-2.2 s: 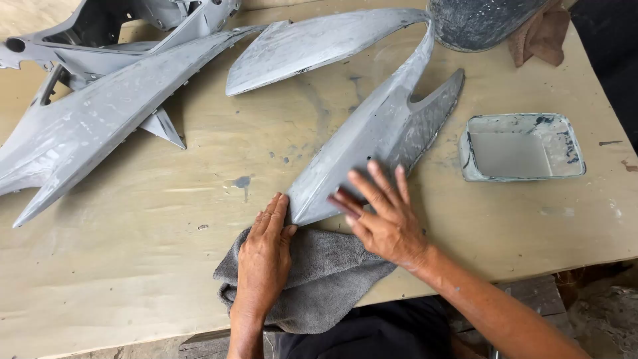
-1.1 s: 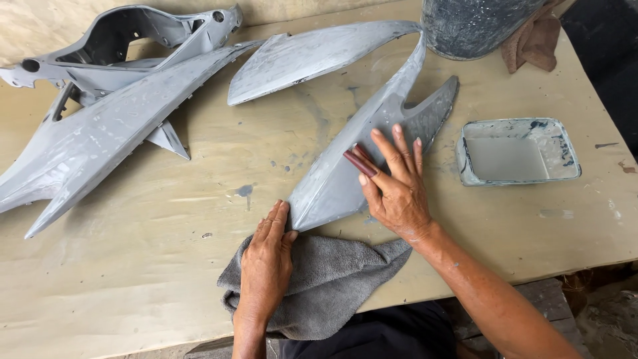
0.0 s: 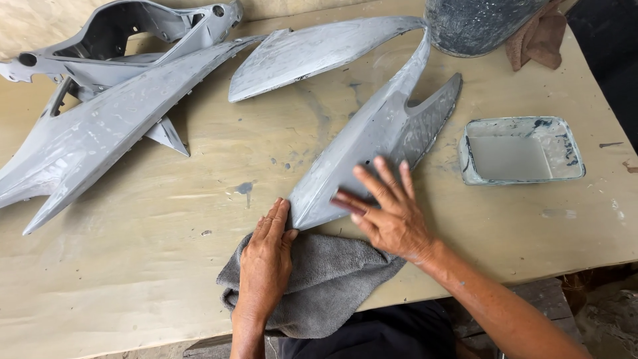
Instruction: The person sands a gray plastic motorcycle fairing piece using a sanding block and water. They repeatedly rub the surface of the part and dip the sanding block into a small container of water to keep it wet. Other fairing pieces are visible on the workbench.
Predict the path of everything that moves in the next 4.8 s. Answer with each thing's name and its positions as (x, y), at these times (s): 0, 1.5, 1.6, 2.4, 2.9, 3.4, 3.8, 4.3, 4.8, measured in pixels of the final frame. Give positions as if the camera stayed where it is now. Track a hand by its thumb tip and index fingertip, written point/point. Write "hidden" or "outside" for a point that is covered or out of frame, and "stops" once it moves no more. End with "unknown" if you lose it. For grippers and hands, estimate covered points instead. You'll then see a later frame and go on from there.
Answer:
dark red folded sandpaper: (349, 202) (329, 221) (336, 213) (316, 226) (346, 195) (346, 193) (356, 186) (348, 207) (485, 117)
left hand: (292, 233)/(284, 204) (292, 233)/(283, 204) (291, 233)/(283, 205) (291, 233)/(282, 204) (292, 233)/(282, 205) (292, 233)/(283, 204) (310, 230)/(293, 196) (324, 208)/(311, 176) (423, 198)/(426, 164)
right hand: (353, 212)/(337, 195) (341, 230)/(322, 214) (343, 224)/(325, 204) (326, 235)/(318, 220) (349, 206)/(337, 184) (351, 206)/(343, 188) (361, 199)/(350, 178) (355, 219)/(343, 202) (484, 135)/(481, 140)

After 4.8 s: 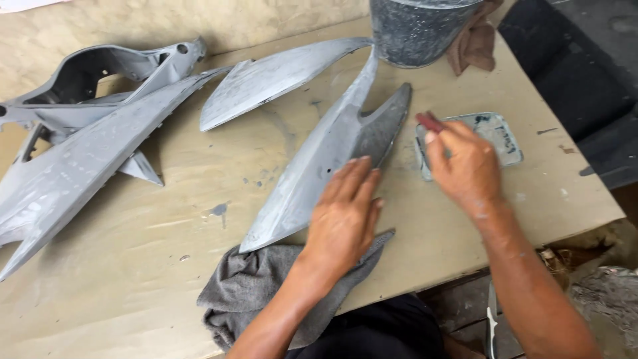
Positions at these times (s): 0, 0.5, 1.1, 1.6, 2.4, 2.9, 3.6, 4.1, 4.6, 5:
dark red folded sandpaper: (430, 123) (466, 140) (437, 138) (403, 137) (328, 203) (337, 186) (333, 191) (341, 172) (342, 170) (344, 158)
left hand: (380, 201)/(378, 170) (442, 149)/(445, 151) (446, 147)/(450, 146) (359, 132)/(359, 107) (293, 181)/(282, 163) (291, 181)/(282, 162) (289, 181)/(283, 164) (292, 181)/(284, 162) (304, 184)/(284, 163) (305, 185)/(283, 162)
right hand: (430, 138)/(430, 144) (470, 151)/(473, 155) (469, 146)/(474, 150) (405, 151)/(403, 150) (332, 213)/(318, 196) (341, 197)/(330, 179) (337, 200)/(326, 187) (340, 186)/(333, 164) (340, 184)/(336, 170) (341, 171)/(338, 159)

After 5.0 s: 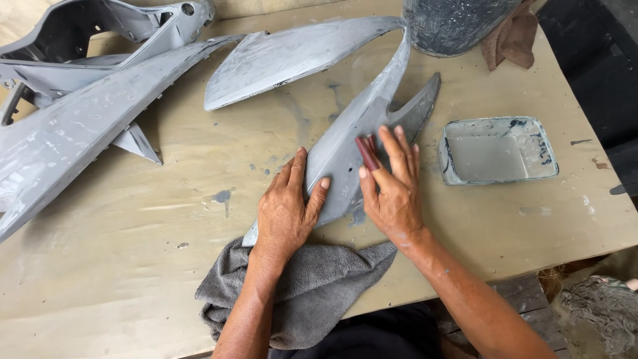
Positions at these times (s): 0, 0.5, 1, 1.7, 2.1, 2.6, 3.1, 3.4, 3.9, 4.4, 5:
dark red folded sandpaper: (369, 153) (361, 160) (368, 140) (366, 140) (364, 141) (358, 138) (355, 149) (369, 131) (366, 143) (361, 150) (367, 154)
right hand: (365, 167)/(361, 152) (359, 172)/(355, 152) (364, 154)/(362, 132) (364, 154)/(360, 135) (361, 154)/(356, 137) (356, 153)/(352, 137) (351, 164)/(347, 150) (363, 148)/(362, 130) (360, 157)/(356, 147) (356, 166)/(353, 148) (362, 168)/(358, 152)

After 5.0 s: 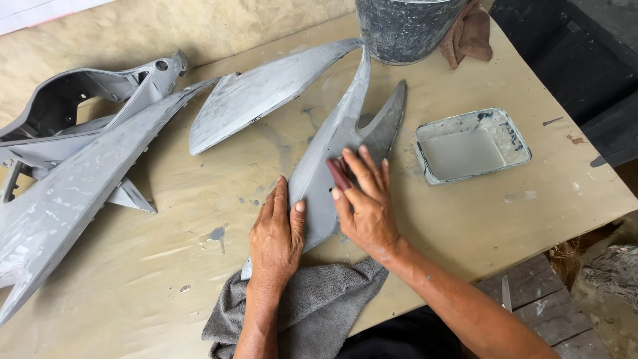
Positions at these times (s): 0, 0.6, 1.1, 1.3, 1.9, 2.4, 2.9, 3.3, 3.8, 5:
dark red folded sandpaper: (340, 174) (353, 141) (353, 131) (345, 143) (349, 131) (345, 145) (346, 142) (349, 136) (349, 123) (322, 204)
gray forked fairing piece: (330, 166) (332, 165) (333, 163) (333, 164) (332, 164) (332, 162) (332, 162) (332, 162) (332, 162) (319, 174)
left hand: (300, 204)/(283, 180) (325, 171)/(304, 144) (330, 172)/(309, 145) (333, 175)/(310, 145) (338, 179)/(310, 146) (331, 174)/(311, 146) (329, 172)/(311, 146) (330, 171)/(312, 146) (329, 171)/(311, 146) (280, 206)/(280, 184)
right hand: (337, 188)/(332, 173) (351, 156)/(349, 144) (351, 147)/(349, 136) (345, 156)/(341, 141) (348, 146)/(344, 132) (344, 160)/(337, 144) (346, 153)/(341, 146) (350, 147)/(345, 141) (349, 137)/(348, 129) (328, 210)/(314, 193)

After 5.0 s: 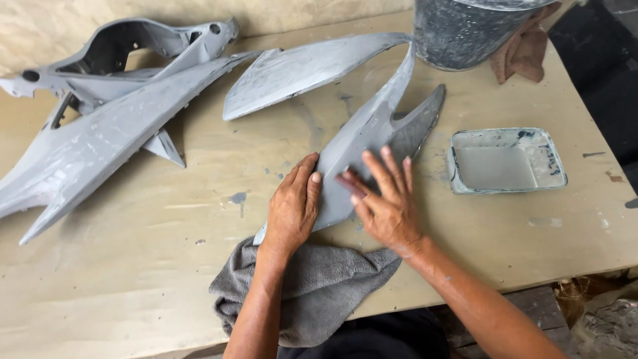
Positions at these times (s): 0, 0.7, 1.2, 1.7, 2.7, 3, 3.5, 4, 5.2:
dark red folded sandpaper: (352, 184) (337, 216) (328, 225) (327, 225) (313, 235) (332, 223) (351, 211) (348, 219) (335, 190)
gray forked fairing piece: (359, 154) (355, 155) (355, 156) (352, 155) (350, 156) stops
left hand: (316, 176)/(318, 156) (306, 180)/(310, 161) (303, 182)/(309, 163) (296, 180)/(307, 165) (294, 180)/(307, 167) (291, 180)/(304, 167) stops
right hand: (356, 192)/(347, 173) (341, 224)/(330, 212) (336, 232)/(321, 221) (335, 229)/(320, 220) (320, 235)/(305, 228) (341, 226)/(325, 217) (358, 218)/(341, 207) (354, 225)/(341, 217) (339, 198)/(330, 186)

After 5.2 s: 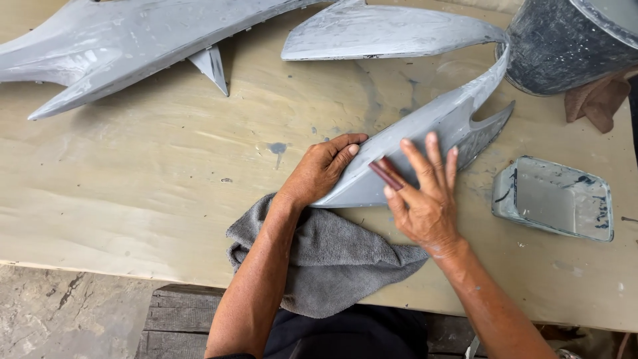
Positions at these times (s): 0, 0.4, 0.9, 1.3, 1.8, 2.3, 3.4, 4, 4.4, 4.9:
dark red folded sandpaper: (388, 174) (387, 172) (358, 191) (365, 182) (364, 177) (387, 168) (422, 145) (407, 155) (405, 161) (413, 165)
gray forked fairing piece: (421, 142) (417, 143) (416, 142) (414, 142) (412, 143) (414, 143) (431, 139) stops
left hand: (353, 146)/(367, 140) (351, 148)/(365, 140) (344, 145)/(361, 139) (339, 141)/(357, 135) (339, 143)/(358, 138) (350, 153)/(362, 144) (376, 148)/(382, 133) (393, 161)/(388, 127) (396, 170)/(389, 124) (396, 181)/(386, 128)
right hand: (390, 183)/(382, 167) (387, 182)/(383, 168) (359, 199)/(352, 183) (365, 192)/(361, 176) (366, 187)/(361, 173) (386, 178)/(385, 165) (418, 156)/(417, 141) (403, 169)/(405, 149) (400, 174)/(403, 155) (409, 177)/(410, 164)

